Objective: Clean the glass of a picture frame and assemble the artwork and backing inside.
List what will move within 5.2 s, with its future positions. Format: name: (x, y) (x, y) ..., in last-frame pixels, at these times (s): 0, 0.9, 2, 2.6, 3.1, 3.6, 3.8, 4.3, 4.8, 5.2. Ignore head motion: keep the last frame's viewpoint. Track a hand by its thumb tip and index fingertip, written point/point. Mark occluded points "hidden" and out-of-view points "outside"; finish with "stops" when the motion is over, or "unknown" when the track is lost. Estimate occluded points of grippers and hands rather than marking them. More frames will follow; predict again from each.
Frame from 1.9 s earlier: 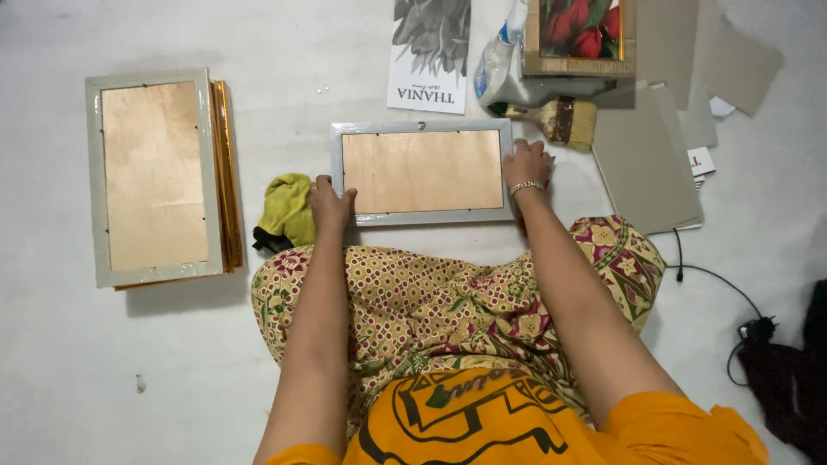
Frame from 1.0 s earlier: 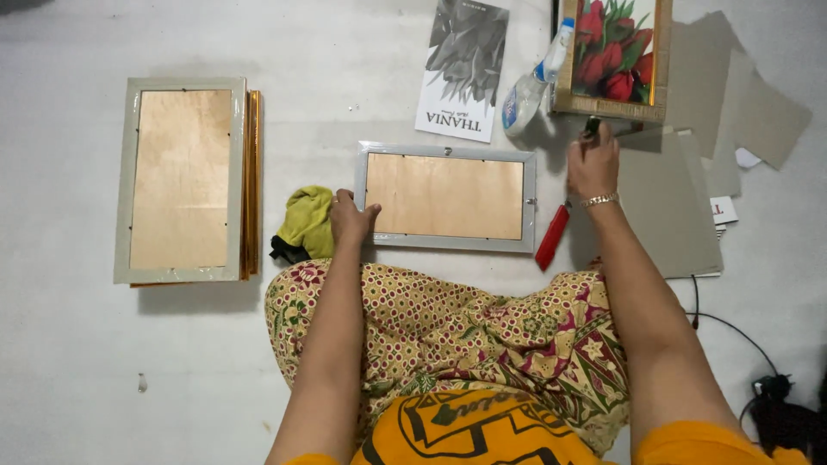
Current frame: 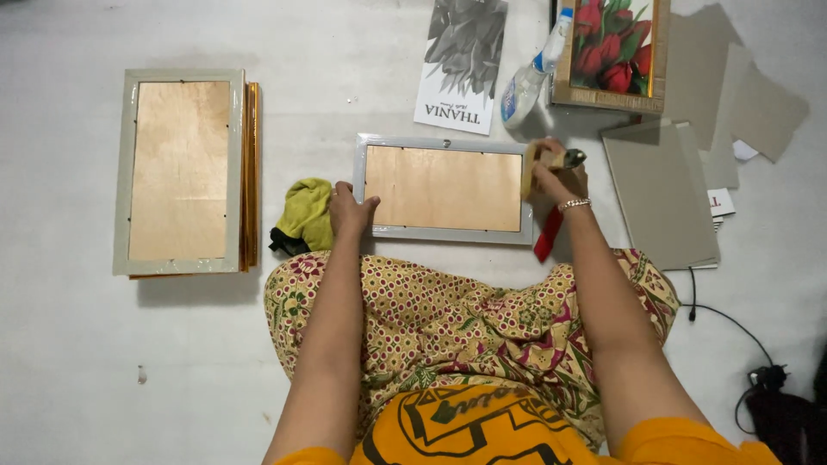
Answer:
wide wooden paintbrush: (547, 167) (567, 159) (406, 188) (424, 110) (481, 116) (523, 123) (507, 184) (530, 164) (490, 150) (415, 134)
left hand: (377, 200)/(350, 191) (371, 193)/(353, 190) (333, 171)/(358, 187) (333, 173)/(361, 188) (340, 172)/(359, 187) (348, 173)/(354, 184) stops
right hand: (523, 173)/(534, 165) (554, 159)/(572, 146) (400, 198)/(399, 180) (417, 122)/(418, 104) (470, 124)/(474, 107) (510, 134)/(515, 120) (507, 182)/(503, 165) (527, 166)/(533, 152) (487, 155)/(490, 134) (411, 141)/(415, 126)

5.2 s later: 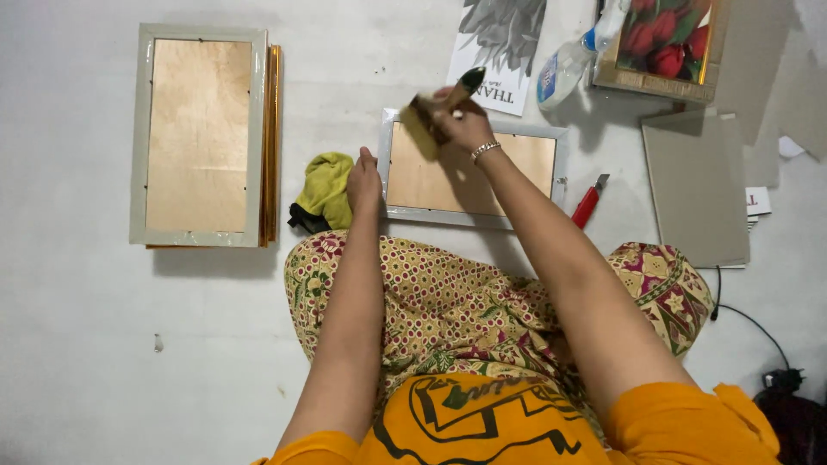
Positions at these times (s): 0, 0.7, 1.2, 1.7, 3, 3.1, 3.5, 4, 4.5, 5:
wide wooden paintbrush: (435, 114) (576, 146) (415, 170) (529, 175) (600, 154) (601, 153) (597, 160) stops
left hand: (363, 149)/(378, 162) (392, 170)/(379, 159) (361, 146)/(370, 154) (365, 145)/(379, 156) (392, 172)/(380, 160) (392, 172)/(381, 160) (391, 173)/(382, 160) (399, 180)/(385, 157) (413, 199)/(406, 197) (416, 201)/(416, 200)
right hand: (431, 122)/(436, 105) (568, 146)/(577, 143) (407, 169)/(417, 154) (512, 175)/(517, 176) (587, 169)/(576, 159) (585, 170)/(575, 158) (536, 193)/(544, 172) (539, 183)/(543, 179) (531, 181)/(542, 178) (529, 179)/(540, 178)

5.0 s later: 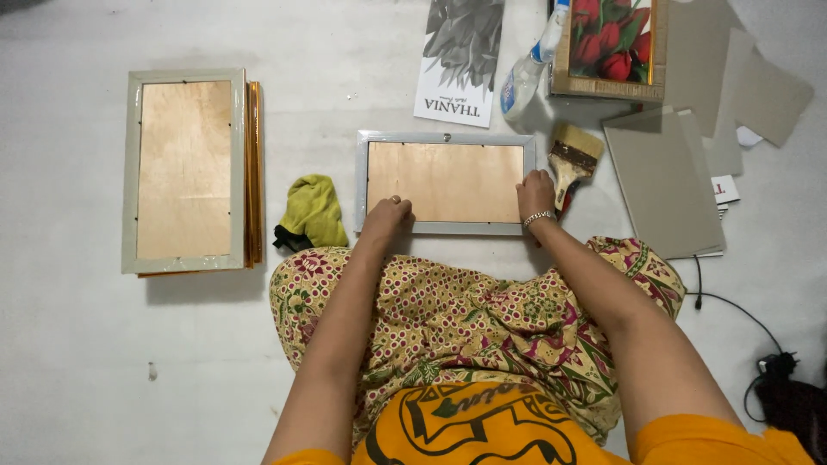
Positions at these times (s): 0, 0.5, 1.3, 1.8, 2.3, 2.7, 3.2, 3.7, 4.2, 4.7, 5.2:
gold picture frame with THANIA print: (446, 183) (447, 184) (445, 186) (446, 185) (446, 184) (449, 184) (452, 184) (453, 183) (453, 183) (453, 198) (462, 167)
left hand: (407, 216)/(407, 215) (408, 221)/(403, 218) (407, 227)/(402, 220) (410, 226)/(403, 220) (411, 227)/(404, 220) (414, 226)/(407, 219) (415, 227)/(408, 218) (415, 215)/(408, 208) (375, 193)/(354, 179) (365, 200)/(367, 189) (365, 185)/(361, 160)
right hand: (516, 187)/(526, 185) (509, 198)/(520, 191) (486, 230)/(485, 224) (485, 222)/(488, 218) (487, 222)/(488, 214) (493, 164)/(495, 150) (486, 155)/(489, 149) (493, 168)/(502, 142) (520, 190)/(541, 177) (540, 193)/(541, 184) (561, 173)/(558, 154)

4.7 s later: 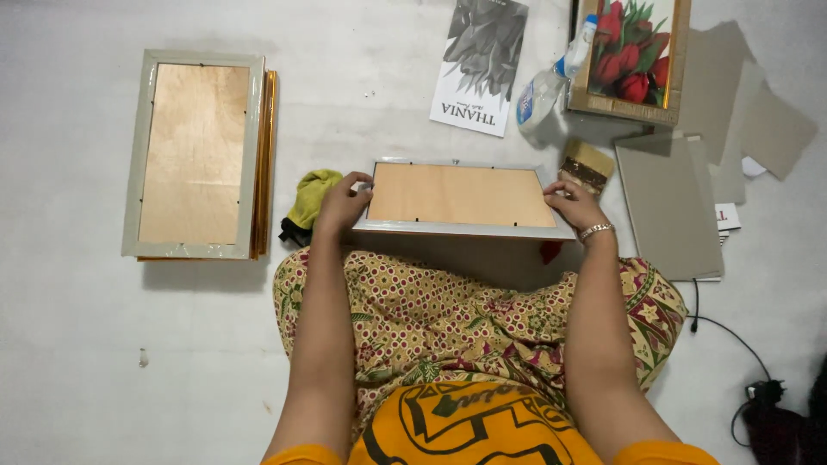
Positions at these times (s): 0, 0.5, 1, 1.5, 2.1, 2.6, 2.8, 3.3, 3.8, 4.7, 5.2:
gold picture frame with THANIA print: (460, 196) (470, 167) (469, 154) (459, 171) (463, 172) stops
wide wooden paintbrush: (584, 169) (584, 169) (584, 169) (584, 169) (589, 162) (590, 160) (600, 151) (577, 165) (552, 170) (509, 145) (402, 124)
left hand: (371, 192)/(373, 181) (372, 177)/(369, 152) (380, 172)/(371, 156) (378, 168)/(372, 177) (385, 183)/(365, 172) (382, 178)/(352, 164) (383, 172)/(353, 161) (363, 168)/(339, 161) (365, 168)/(338, 161) (367, 169)/(342, 162) (359, 170)/(343, 164)
right hand: (544, 199)/(545, 190) (566, 180)/(564, 162) (540, 191)/(539, 179) (533, 177)/(537, 197) (556, 180)/(563, 185) (559, 191)/(590, 177) (588, 175)/(595, 171) (563, 175)/(570, 160) (541, 167)/(551, 170) (504, 163)/(515, 153) (393, 133)/(401, 126)

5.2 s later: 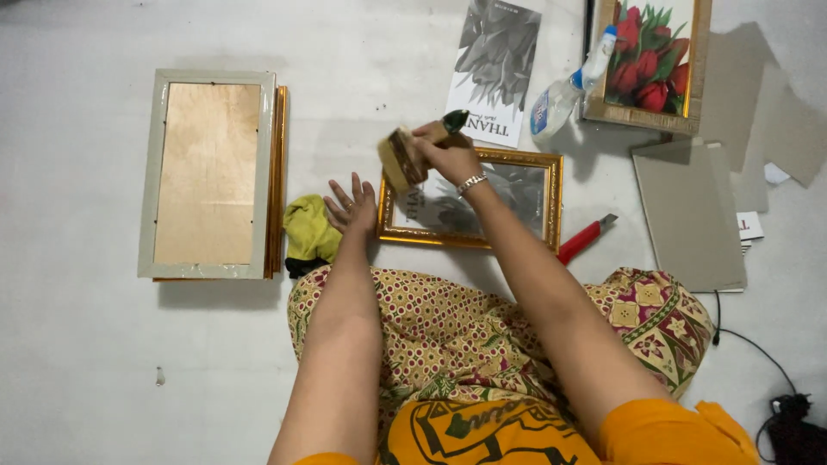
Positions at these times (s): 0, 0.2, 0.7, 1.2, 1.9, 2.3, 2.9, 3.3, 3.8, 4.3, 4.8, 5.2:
wide wooden paintbrush: (416, 150) (421, 212) (417, 194) (605, 191) (507, 185) (515, 149) (479, 120) (426, 183) (426, 156) (626, 167) (625, 185) (610, 189)
right hand: (402, 148)/(410, 140) (416, 187)/(416, 183) (416, 181)/(424, 176) (582, 188)/(594, 190) (505, 173)/(513, 164) (515, 136)/(519, 132) (467, 121)/(478, 119) (419, 172)/(426, 171) (421, 146)/(430, 148) (601, 166)/(606, 159) (597, 212)/(592, 202) (577, 117)/(605, 93)

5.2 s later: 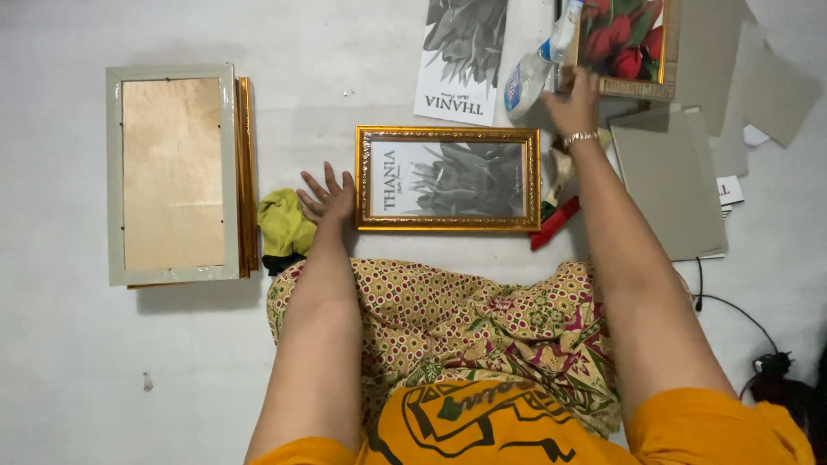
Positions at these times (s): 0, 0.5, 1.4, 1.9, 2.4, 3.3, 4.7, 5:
clear spray bottle with blue nozzle: (534, 75) (563, 84) (501, 194) (557, 82) (556, 79) (541, 79) stops
yellow-green cloth with black trim: (286, 227) (286, 227) (286, 227) (286, 227) (286, 227) (329, 204) (474, 202) (474, 202)
left hand: (346, 173)/(324, 166) (345, 174)/(322, 168) (348, 176)/(326, 169) (350, 175)/(326, 168) (353, 173)/(329, 167) (325, 194)/(308, 175) (370, 201)/(352, 184) (368, 201)/(352, 184)
right hand: (544, 96)/(570, 71) (575, 59)/(599, 33) (462, 182)/(476, 187) (560, 57)/(593, 32) (551, 97)/(578, 78) (394, 197)/(389, 184) (554, 193)/(569, 188) (554, 196)/(574, 189)

